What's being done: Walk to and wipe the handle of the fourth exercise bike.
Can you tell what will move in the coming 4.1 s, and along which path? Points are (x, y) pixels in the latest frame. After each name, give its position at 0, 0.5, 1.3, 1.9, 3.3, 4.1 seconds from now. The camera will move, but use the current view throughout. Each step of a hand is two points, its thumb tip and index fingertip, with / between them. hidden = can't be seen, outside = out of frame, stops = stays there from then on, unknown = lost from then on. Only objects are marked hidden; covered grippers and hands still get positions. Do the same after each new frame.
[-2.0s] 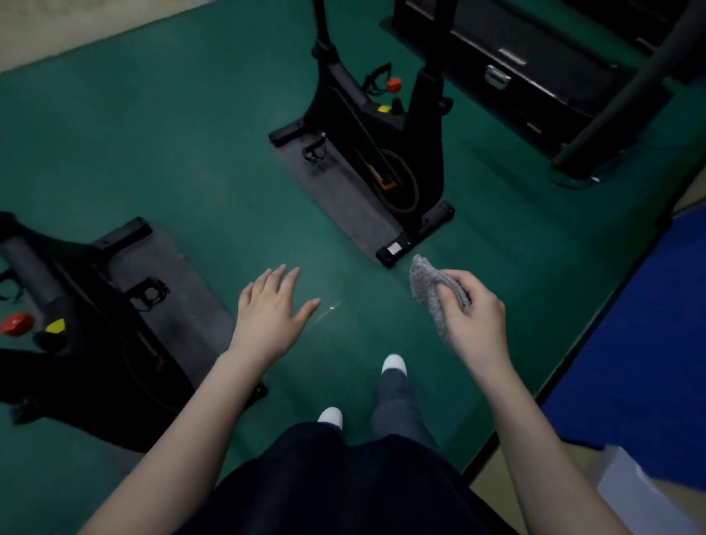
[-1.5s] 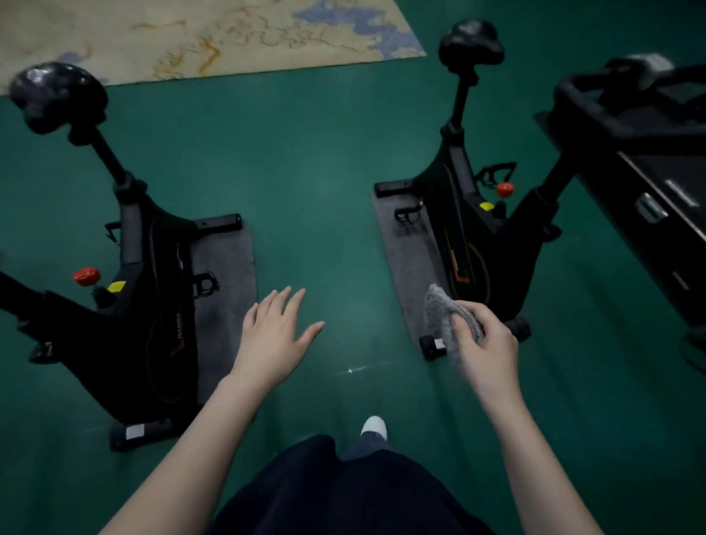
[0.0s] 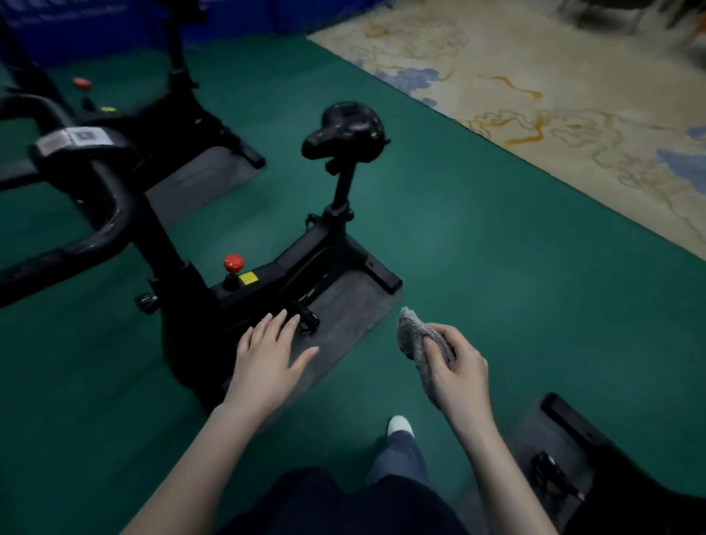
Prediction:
grey cleaning cloth: (418, 343) (432, 257) (258, 209) (116, 166) outside outside
left hand: (314, 341)/(293, 306) (328, 307)/(290, 286) (212, 303)/(164, 305) (145, 314)/(83, 351) outside outside
right hand: (424, 341)/(417, 334) (436, 257)/(431, 250) (268, 206)/(254, 203) (124, 160)/(101, 154) outside outside

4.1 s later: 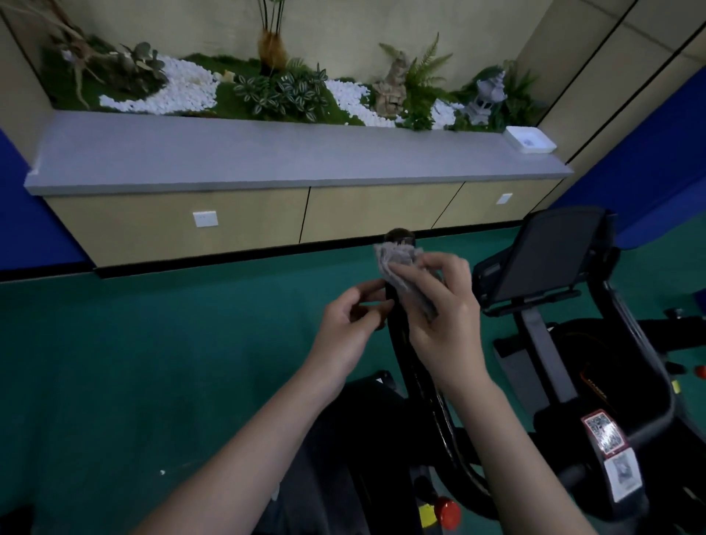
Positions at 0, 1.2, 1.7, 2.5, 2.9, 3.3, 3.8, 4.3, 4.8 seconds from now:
grey cleaning cloth: (402, 270) (374, 261) (375, 290) (445, 231) (423, 268) (417, 284) (418, 307) (420, 338) (399, 336)
left hand: (386, 307)/(394, 283) (409, 311)/(400, 306) (405, 320)/(397, 310) (404, 323)/(396, 311) (401, 322)/(396, 310) (399, 323)/(402, 310) (410, 246)/(403, 220) (418, 249)/(416, 221) (426, 253)/(421, 258)
right hand: (406, 283)/(398, 262) (367, 262)/(359, 264) (365, 292)/(357, 296) (456, 228)/(449, 212) (433, 259)/(421, 250) (414, 262)/(394, 255) (424, 300)/(413, 304) (430, 341)/(416, 327) (411, 350)/(402, 334)

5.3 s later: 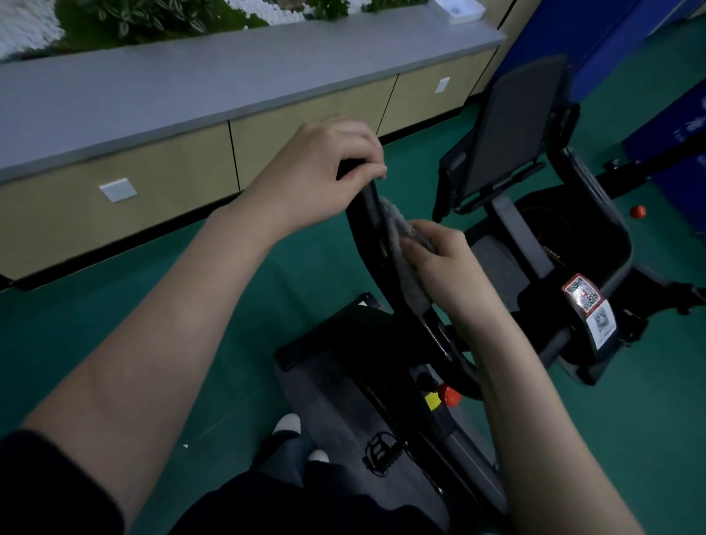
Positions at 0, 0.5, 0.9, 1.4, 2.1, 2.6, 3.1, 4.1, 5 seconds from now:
grey cleaning cloth: (404, 252) (408, 259) (424, 288) (420, 290) (315, 248) (322, 260) (349, 301) (419, 319) (414, 250)
left hand: (383, 158)/(381, 168) (382, 161)/(379, 173) (384, 162)/(377, 174) (380, 163)/(368, 177) (375, 165)/(373, 174) (377, 162)/(374, 170) (385, 222)/(382, 225) stops
right hand: (402, 237)/(390, 250) (402, 246)/(401, 247) (426, 278)/(419, 276) (424, 291)/(425, 288) (330, 237)/(331, 228) (338, 249)/(331, 251) (372, 297)/(374, 306) (404, 316)/(428, 304) (408, 251)/(395, 238)

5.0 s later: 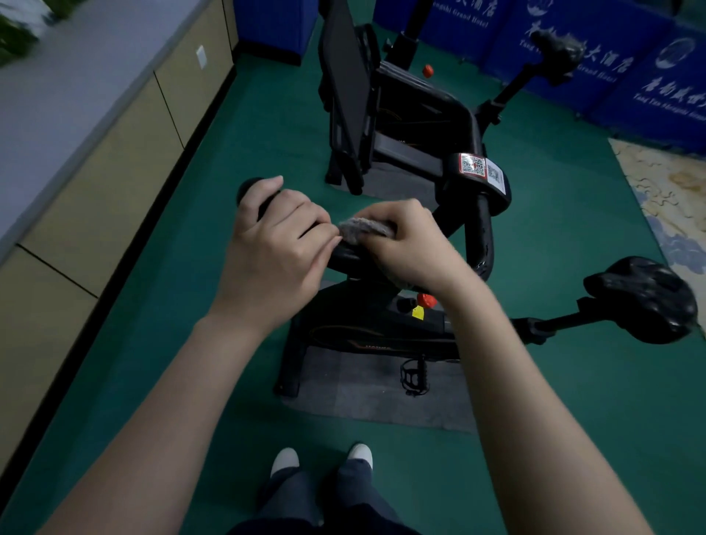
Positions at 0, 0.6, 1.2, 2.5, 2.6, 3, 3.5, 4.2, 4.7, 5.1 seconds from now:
grey cleaning cloth: (365, 229) (424, 256) (444, 259) (479, 295) (472, 298) (439, 314) (425, 323) (494, 262) (465, 247) (444, 269)
left hand: (329, 224)/(322, 233) (387, 256)/(377, 248) (393, 261)/(378, 252) (406, 265)/(390, 248) (406, 264)/(390, 247) (405, 264)/(389, 247) (420, 264)/(404, 245) (441, 266)/(426, 258) stops
right hand: (361, 233)/(343, 231) (438, 258)/(414, 252) (468, 257)/(438, 258) (482, 295)/(492, 276) (483, 295)/(485, 282) (440, 310)/(441, 298) (425, 313)/(427, 293) (496, 266)/(492, 250) (471, 237)/(456, 240) (455, 254)/(438, 266)

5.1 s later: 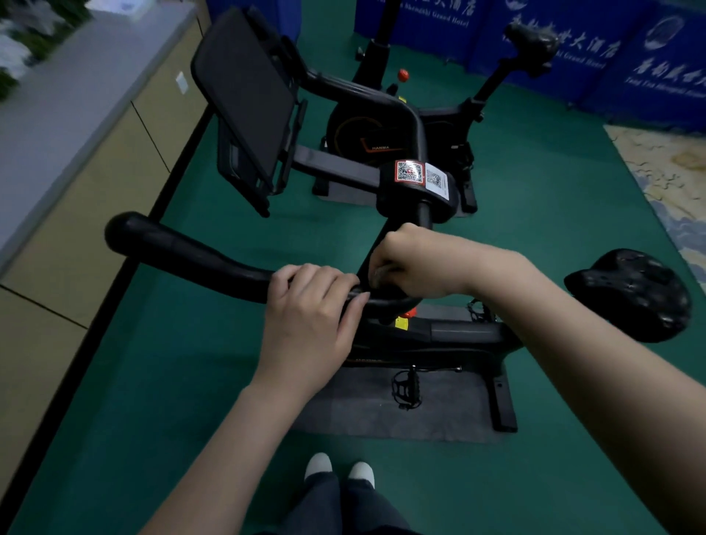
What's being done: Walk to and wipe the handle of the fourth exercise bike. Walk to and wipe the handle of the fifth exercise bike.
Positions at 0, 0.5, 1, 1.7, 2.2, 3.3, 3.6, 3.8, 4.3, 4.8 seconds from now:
grey cleaning cloth: (377, 287) (399, 257) (410, 247) (441, 244) (424, 271) (399, 203) (397, 242) (404, 258) (451, 244) (370, 327)
left hand: (361, 288)/(352, 283) (361, 287)/(354, 284) (414, 279)/(395, 277) (418, 277)/(401, 273) (418, 276)/(401, 273) (418, 279)/(399, 278) (419, 281)/(398, 283) (422, 279)/(399, 284) (408, 294)/(386, 282) (336, 448)/(285, 433)
right hand: (386, 271)/(372, 284) (407, 257)/(395, 260) (417, 252)/(407, 249) (443, 242)/(438, 230) (421, 259)/(413, 250) (420, 195)/(404, 195) (401, 228)/(383, 241) (407, 242)/(386, 258) (447, 232)/(435, 232) (359, 308)/(346, 310)

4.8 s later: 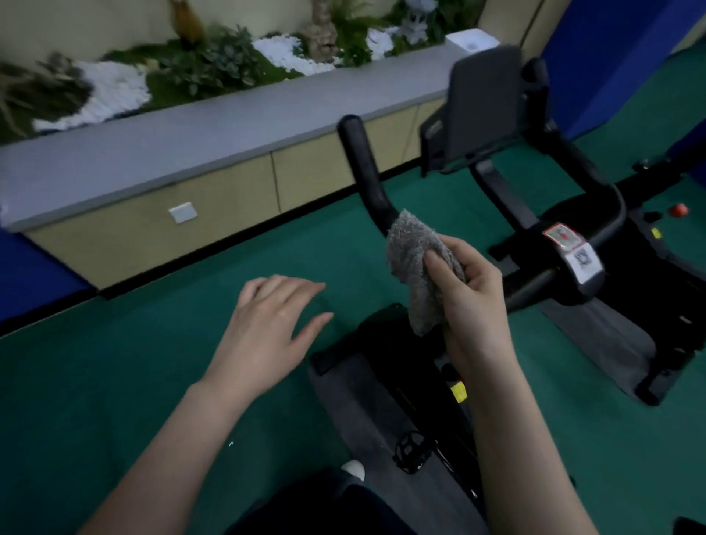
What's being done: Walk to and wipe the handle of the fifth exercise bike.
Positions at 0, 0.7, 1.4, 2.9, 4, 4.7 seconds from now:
grey cleaning cloth: (419, 268) (41, 402) outside hidden hidden hidden
left hand: (335, 314)/(320, 291) outside outside unknown
right hand: (423, 252)/(414, 240) (40, 379)/(13, 377) outside unknown

